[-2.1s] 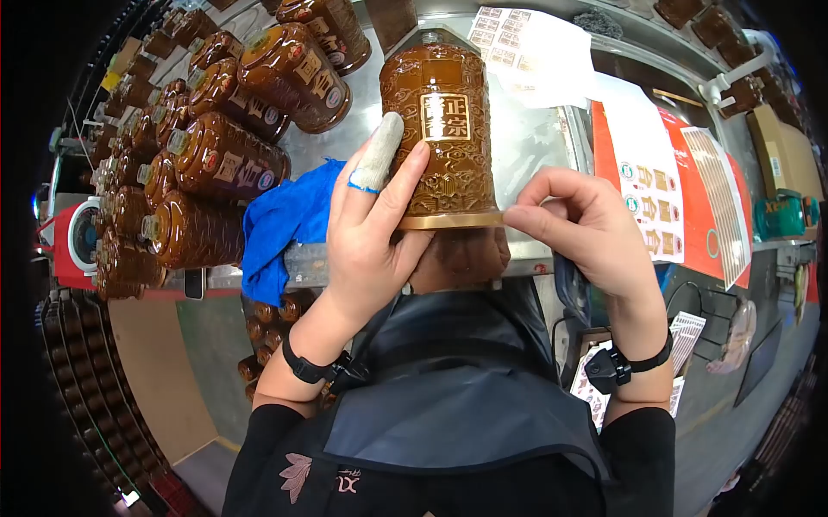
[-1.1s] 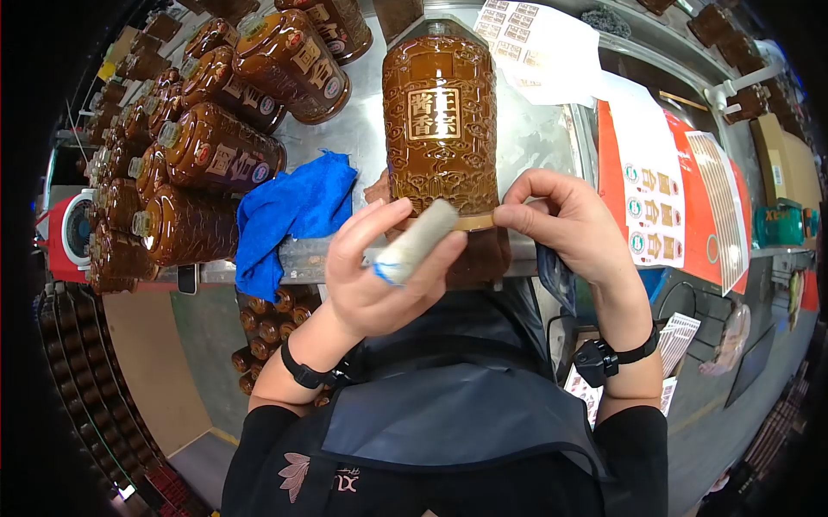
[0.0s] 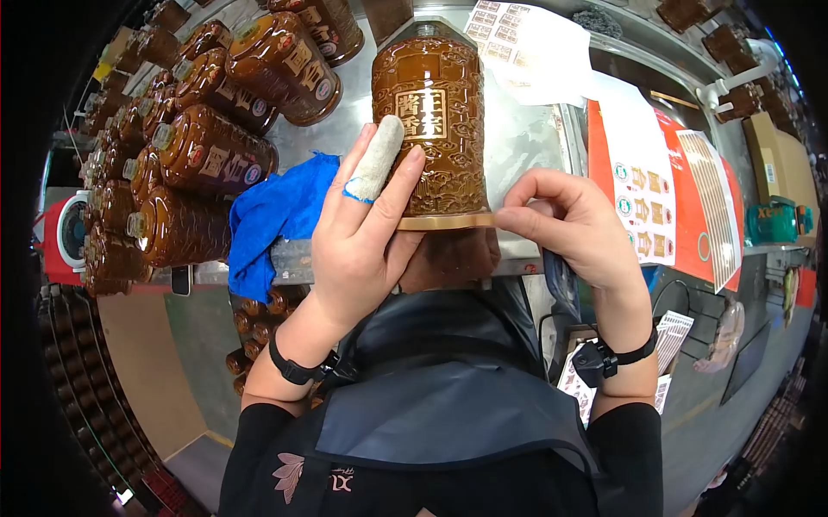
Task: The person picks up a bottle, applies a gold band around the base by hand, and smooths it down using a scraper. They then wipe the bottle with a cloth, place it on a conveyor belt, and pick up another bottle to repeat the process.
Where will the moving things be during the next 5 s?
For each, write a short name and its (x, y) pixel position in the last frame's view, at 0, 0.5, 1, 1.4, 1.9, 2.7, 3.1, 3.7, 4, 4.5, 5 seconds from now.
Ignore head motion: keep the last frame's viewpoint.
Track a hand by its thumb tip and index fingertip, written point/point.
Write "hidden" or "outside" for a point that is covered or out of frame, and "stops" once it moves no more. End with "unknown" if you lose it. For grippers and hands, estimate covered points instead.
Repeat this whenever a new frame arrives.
gold band: (445, 222) (430, 222) (436, 219) (438, 220) (423, 220) (439, 220) (425, 222) (436, 221) (442, 220) (433, 222) (440, 221)
dark blue scraper: (559, 278) (542, 278) (555, 252) (531, 232) (501, 245) (505, 247) (489, 252) (514, 243) (506, 247) stops
left hand: (410, 217)/(426, 153) (406, 214)/(390, 148) (400, 222)/(376, 161) (412, 259)/(416, 220) (423, 255)/(433, 221) (417, 256)/(420, 212) (429, 268)/(439, 228) (427, 271)/(437, 232) (424, 256)/(428, 213) (443, 267)/(447, 226) (417, 249)/(415, 207)
right hand: (496, 216)/(502, 219) (480, 217)/(492, 219) (523, 178)/(512, 210) (528, 219)/(531, 177) (497, 229)/(509, 182) (499, 230)/(513, 186) (479, 238)/(492, 189) (511, 223)/(524, 184) (501, 229)/(514, 185) stops

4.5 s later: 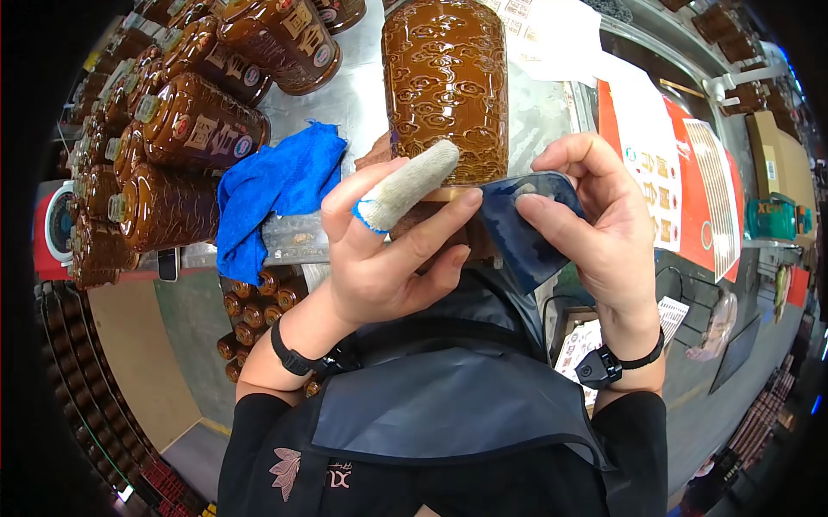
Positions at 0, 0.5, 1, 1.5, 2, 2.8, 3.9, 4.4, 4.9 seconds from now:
gold band: (446, 194) (455, 194) (466, 193) (452, 193) (442, 194) (452, 192) stops
dark blue scraper: (528, 227) (529, 223) (549, 211) (549, 211) (523, 200) (557, 215) (539, 259) (520, 256) (569, 229)
left hand: (456, 244)/(463, 199) (427, 224)/(428, 177) (422, 241)/(430, 201) (455, 242)/(489, 221) (441, 203)/(448, 120) (441, 194)/(432, 112) (439, 195)/(438, 98) (455, 196)/(434, 94) (469, 227)/(421, 88)
right hand: (523, 207)/(537, 159) (527, 203)/(542, 160) (549, 186)/(561, 152) (550, 182)/(561, 156) (518, 188)/(531, 135) (546, 209)/(561, 178) (532, 208)/(522, 213) (493, 228)/(512, 222) (554, 197)/(553, 196)

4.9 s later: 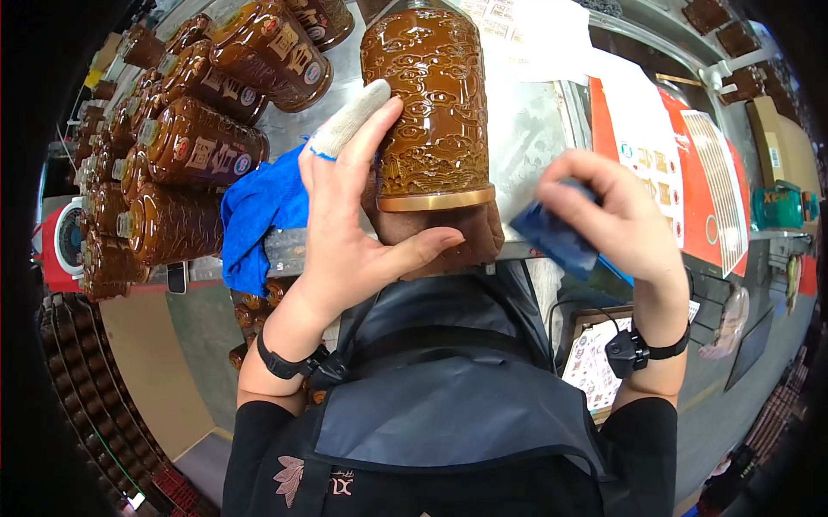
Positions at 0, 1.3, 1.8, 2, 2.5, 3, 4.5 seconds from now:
gold band: (436, 202) (436, 202) (436, 201) (441, 200) (411, 204) (430, 202) (416, 203)
dark blue scraper: (556, 231) (512, 216) (513, 213) (553, 215) (488, 203) (523, 207) (479, 216)
left hand: (454, 234)/(393, 101) (427, 188)/(430, 87) (428, 184)/(426, 88) (423, 183)/(414, 91) (432, 195)/(376, 99) (408, 181)/(354, 90) (425, 185)/(418, 96)
right hand: (538, 200)/(539, 198) (500, 207)/(501, 189) (496, 199)/(496, 185) (543, 201)/(542, 191) (530, 227)/(486, 200) (548, 239)/(509, 209) (509, 250)/(472, 221)

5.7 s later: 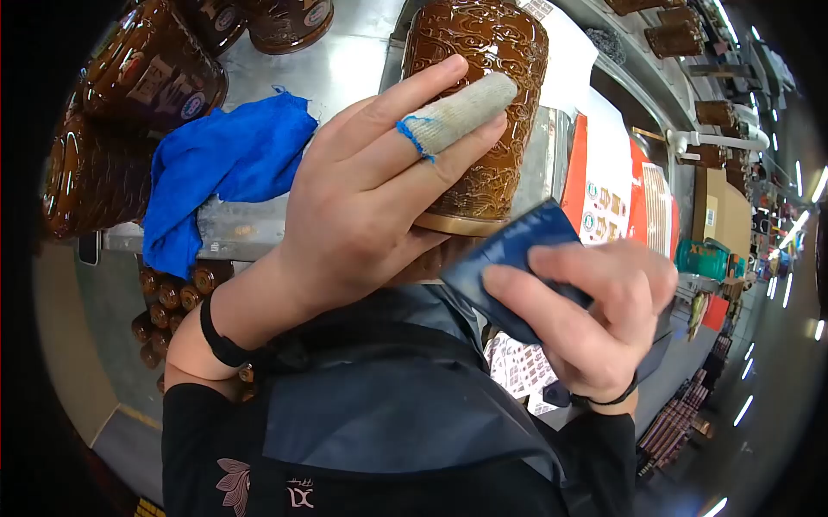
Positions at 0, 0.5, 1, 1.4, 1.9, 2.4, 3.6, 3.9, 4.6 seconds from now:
gold band: (458, 225) (436, 222) (433, 220) (425, 216) (456, 224) (441, 219) (490, 228) (485, 229) (479, 221)
dark blue scraper: (517, 270) (487, 257) (505, 260) (505, 262) (528, 271) (554, 281) (558, 246) (547, 277) (493, 279)
left hand: (457, 206)/(497, 126) (451, 191)/(491, 123) (429, 202)/(454, 107) (404, 194)/(422, 99) (431, 194)/(482, 112) (420, 201)/(435, 105) (422, 251)/(467, 252) (407, 244)/(449, 247) (403, 249)/(450, 252)
right hand: (517, 320)/(497, 269) (498, 307)/(462, 259) (513, 305)/(487, 266) (511, 296)/(492, 264) (530, 300)/(517, 268) (548, 285)/(560, 255) (553, 250)/(578, 188) (549, 226)/(518, 236) (484, 227)/(507, 231)

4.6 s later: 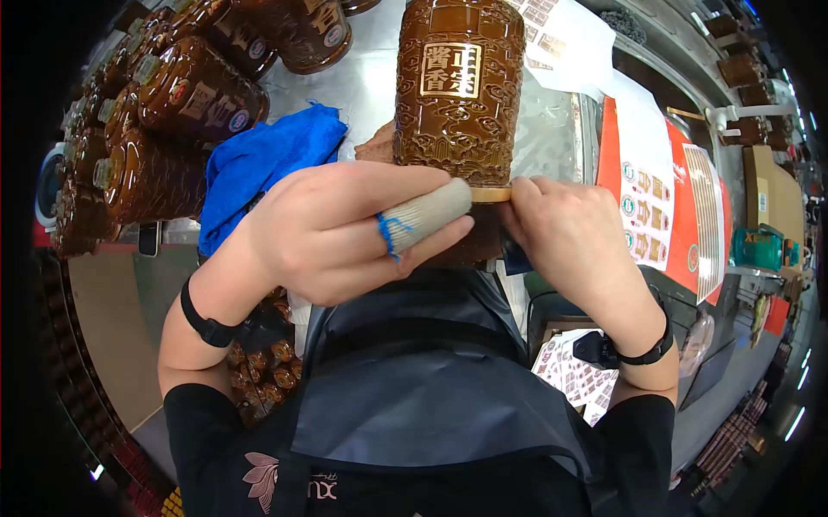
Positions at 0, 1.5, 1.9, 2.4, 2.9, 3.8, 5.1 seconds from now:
gold band: (488, 195) (456, 194) (452, 194) (454, 194) (453, 192) (441, 190) (448, 193)
dark blue scraper: (516, 258) (573, 187) (489, 239) (488, 240) (480, 241) (474, 230) (511, 239)
left hand: (408, 220)/(447, 217) (453, 199)/(465, 99) (442, 172)/(462, 95) (448, 181)/(462, 99) (452, 183)/(463, 101) (454, 174)/(473, 101) (442, 185)/(433, 94)
right hand: (502, 206)/(527, 210) (572, 168)/(572, 150) (515, 265)/(493, 234) (507, 277)/(483, 244) (503, 277)/(486, 237) (495, 275)/(464, 225) (529, 273)/(513, 233)

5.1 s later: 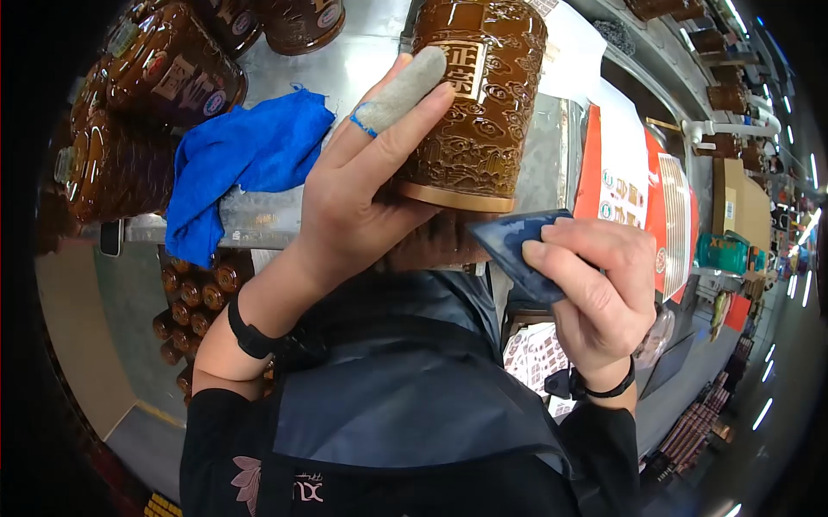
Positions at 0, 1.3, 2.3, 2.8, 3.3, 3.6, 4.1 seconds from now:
dark blue scraper: (523, 251) (524, 252) (555, 209) (582, 214) (495, 249) stops
left hand: (443, 188)/(456, 95) (433, 186)/(441, 91) (435, 183)/(437, 87) (462, 183)/(495, 87) (460, 164)/(488, 92) stops
right hand: (536, 284)/(529, 247) (534, 283)/(522, 244) (554, 236)/(558, 198) (564, 213)/(578, 190) (504, 296)/(481, 239) (502, 290)/(477, 235) (503, 294)/(472, 235)

